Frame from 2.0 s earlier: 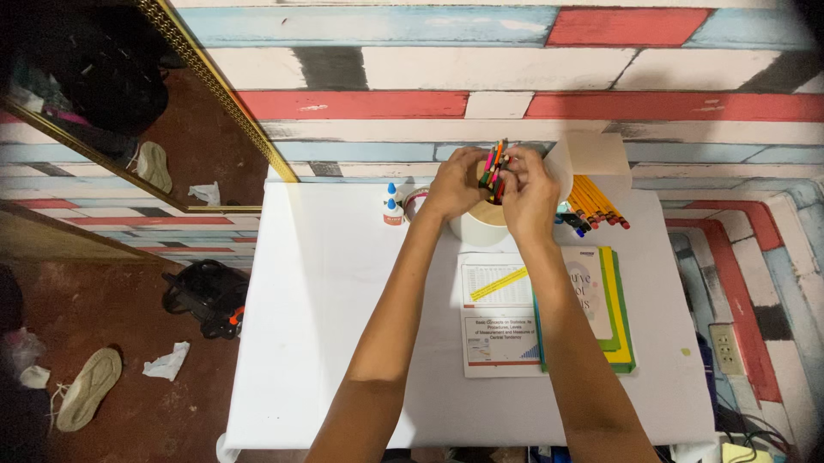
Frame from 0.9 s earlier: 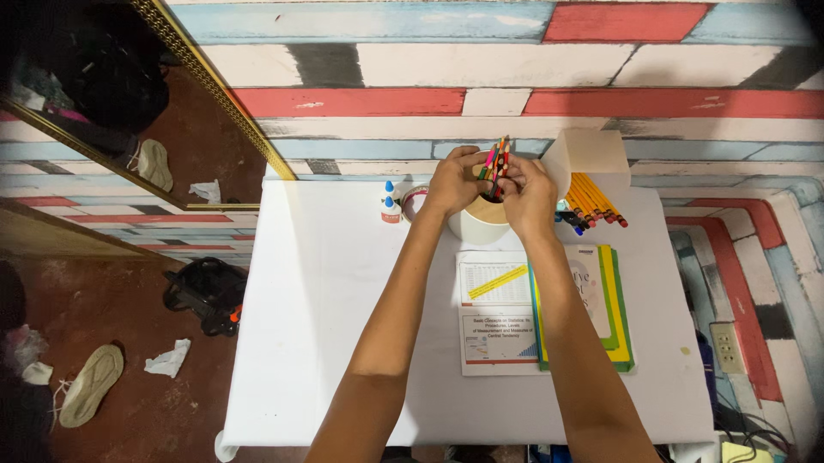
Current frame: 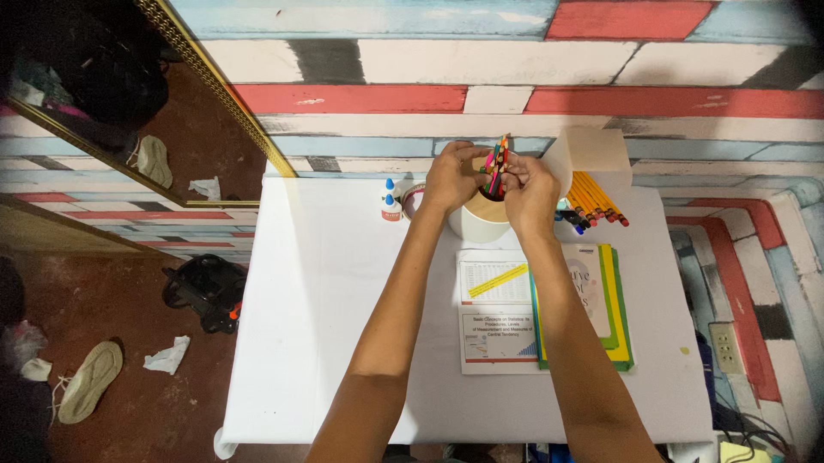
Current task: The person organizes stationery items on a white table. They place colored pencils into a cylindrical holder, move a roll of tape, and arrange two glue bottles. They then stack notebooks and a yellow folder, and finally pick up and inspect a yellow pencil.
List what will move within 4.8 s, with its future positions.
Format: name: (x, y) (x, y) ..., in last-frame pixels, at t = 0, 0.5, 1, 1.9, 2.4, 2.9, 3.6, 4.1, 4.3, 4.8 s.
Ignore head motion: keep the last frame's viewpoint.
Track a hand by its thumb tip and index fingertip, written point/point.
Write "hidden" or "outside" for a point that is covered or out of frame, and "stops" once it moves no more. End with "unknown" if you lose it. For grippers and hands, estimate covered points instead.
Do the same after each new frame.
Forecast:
beige tape roll: (412, 199) (412, 199) (412, 199) (412, 199) (412, 199) (417, 200) (423, 201) (426, 219) (431, 245) (434, 261)
tape roll with red core: (413, 205) (413, 205) (413, 205) (413, 205) (413, 205) (418, 205) (423, 206) (427, 223) (431, 249) (434, 265)
left hand: (488, 183)/(486, 152) (499, 159)/(498, 140) (503, 156)/(506, 137) (499, 154)/(499, 142) (495, 149)/(499, 140) (429, 192)/(437, 189) (397, 281)/(404, 271) (390, 262)/(380, 244) (387, 259)/(380, 242) (400, 215)/(380, 201)
right hand: (510, 177)/(508, 161) (511, 172)/(507, 157) (512, 172)/(517, 163) (505, 171)/(517, 154) (510, 169)/(510, 154) (468, 247)/(467, 241) (426, 230)/(420, 218) (432, 244)/(426, 242) (439, 272)/(431, 268) (445, 289)/(435, 280)

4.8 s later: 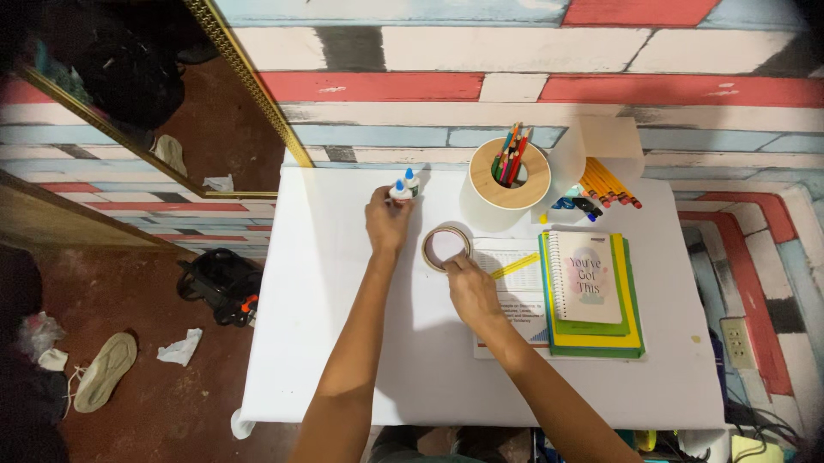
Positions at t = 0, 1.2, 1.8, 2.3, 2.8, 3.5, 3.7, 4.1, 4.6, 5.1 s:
beige tape roll: (447, 247) (524, 139) (439, 248) (473, 209) (528, 134) (528, 167) (529, 168) (533, 167) (535, 167) (525, 169)
tape roll with red core: (447, 251) (515, 152) (437, 253) (450, 248) stops
left hand: (412, 203)/(393, 190) (457, 147)/(482, 146) (408, 237)/(407, 241) (412, 216)/(418, 213) (476, 131)/(484, 119) (482, 153)/(495, 139) (482, 151)/(496, 138) (502, 133)/(512, 123) (530, 150)/(528, 139) (508, 123)/(520, 132)
right hand: (457, 275)/(447, 267) (534, 179)/(528, 169) (449, 274)/(444, 268) (483, 243)/(474, 235) (523, 163)/(514, 153) (526, 199)/(515, 189) (526, 203)/(512, 190) (524, 204)/(515, 189) (520, 201)/(512, 192) (494, 199)/(553, 156)

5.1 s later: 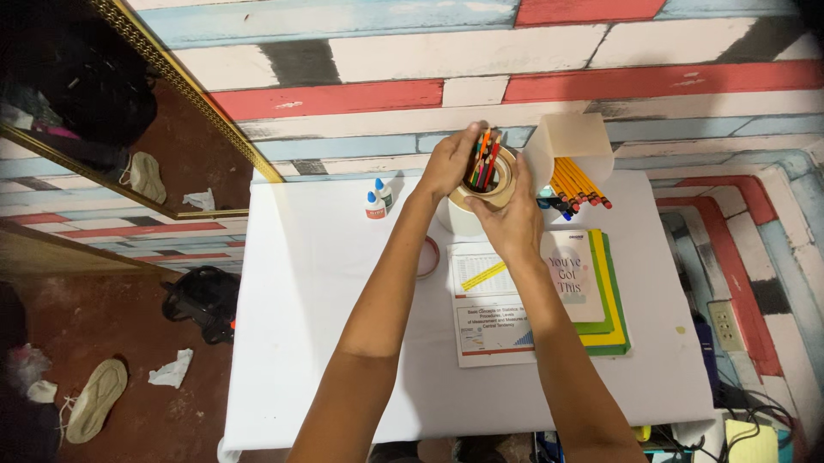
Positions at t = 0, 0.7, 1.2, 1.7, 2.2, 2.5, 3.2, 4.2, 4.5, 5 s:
beige tape roll: (488, 175) (487, 173) (466, 173) stops
tape roll with red core: (426, 256) (426, 256) (417, 255) (471, 177) (485, 134) (484, 149) (482, 159) (491, 141) (475, 149) (410, 225)
left hand: (477, 124)/(492, 133) (465, 123)/(483, 131) (418, 150)/(444, 147) (400, 138)/(430, 133) (424, 135)/(454, 130) (425, 136)/(454, 134) (434, 142)/(454, 142) (435, 148)/(444, 142) (420, 156)/(438, 153) (351, 205)/(359, 200)
right hand: (470, 201)/(524, 155) (469, 202)/(528, 156) (416, 294)/(421, 278) (476, 218)/(468, 211) (494, 161)/(489, 155) (497, 174)/(489, 167) (490, 186)/(483, 182) (501, 166)/(493, 163) (492, 186)/(477, 177) (431, 251)/(419, 244)

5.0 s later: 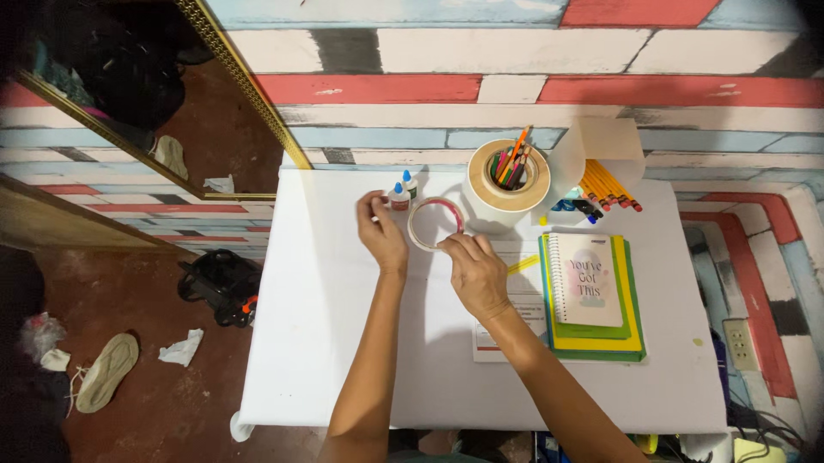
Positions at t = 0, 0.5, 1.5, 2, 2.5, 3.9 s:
beige tape roll: (509, 171) (509, 171) (509, 171) (510, 163) (513, 143) (432, 196)
tape roll with red core: (436, 224) (437, 219) (438, 200) stops
glue bottle with orange label: (399, 198) (400, 201) (398, 205) (398, 209) (397, 211) (390, 212)
glue bottle with dark label: (409, 185) (410, 189) (403, 189) (404, 194) (403, 194) (395, 194)
left hand: (377, 200)/(385, 196) (410, 217)/(386, 187) (415, 199)/(393, 185) (416, 204)/(392, 192) (412, 205)/(395, 196) (407, 212)/(371, 197)
right hand: (455, 251)/(444, 243) (445, 245)/(439, 240) (438, 223)/(436, 215) (503, 202)/(507, 188) (520, 175)/(516, 167) (436, 225)/(433, 217)

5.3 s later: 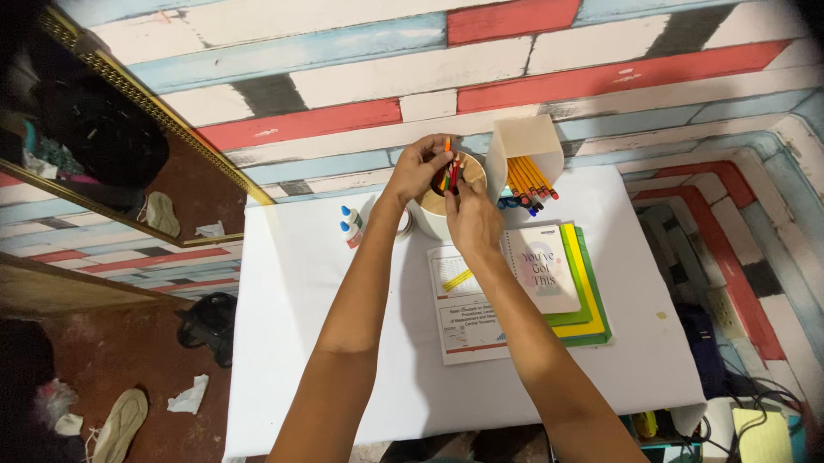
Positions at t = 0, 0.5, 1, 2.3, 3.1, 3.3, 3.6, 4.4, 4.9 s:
left hand: (450, 155)/(454, 141) (446, 153)/(448, 150) (447, 154)/(447, 143) (469, 288)/(470, 271) (443, 284)/(420, 264) (440, 281)/(420, 266) (429, 291)/(424, 268) (284, 308)/(266, 292) (391, 295)/(385, 268)
right hand: (447, 194)/(459, 183) (445, 191)/(459, 180) (446, 194)/(461, 172) (489, 281)/(490, 263) (594, 273)/(599, 280) (588, 271)/(596, 283) (587, 275)/(595, 284) (586, 269)/(600, 272) (421, 295)/(417, 284)

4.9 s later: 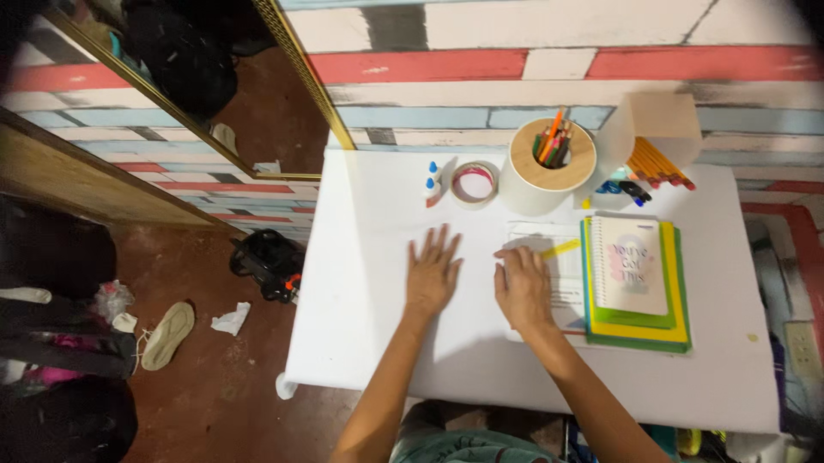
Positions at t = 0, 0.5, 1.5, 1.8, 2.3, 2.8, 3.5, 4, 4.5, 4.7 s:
stack of notebooks, papers and ruler: (595, 283) (595, 283) (595, 283) (595, 283) (595, 283) (602, 286) (556, 292) (512, 290) (499, 287) (498, 285)
left hand: (459, 262)/(457, 234) (276, 259)/(251, 242) (435, 251)/(436, 241) (488, 259)/(481, 254) (507, 256)/(500, 263) (520, 265)/(513, 274) (469, 274)/(467, 282) (428, 272)/(428, 280) (418, 269)/(417, 278) (417, 269)/(415, 277)
right hand: (499, 267)/(498, 254) (455, 256)/(461, 233) (447, 391)/(441, 384) (684, 300)/(687, 295) (689, 294)/(691, 304) (682, 293)/(687, 301) (634, 297)/(631, 298) (594, 293)/(589, 294) (580, 292)/(575, 292) (578, 290)/(574, 291)

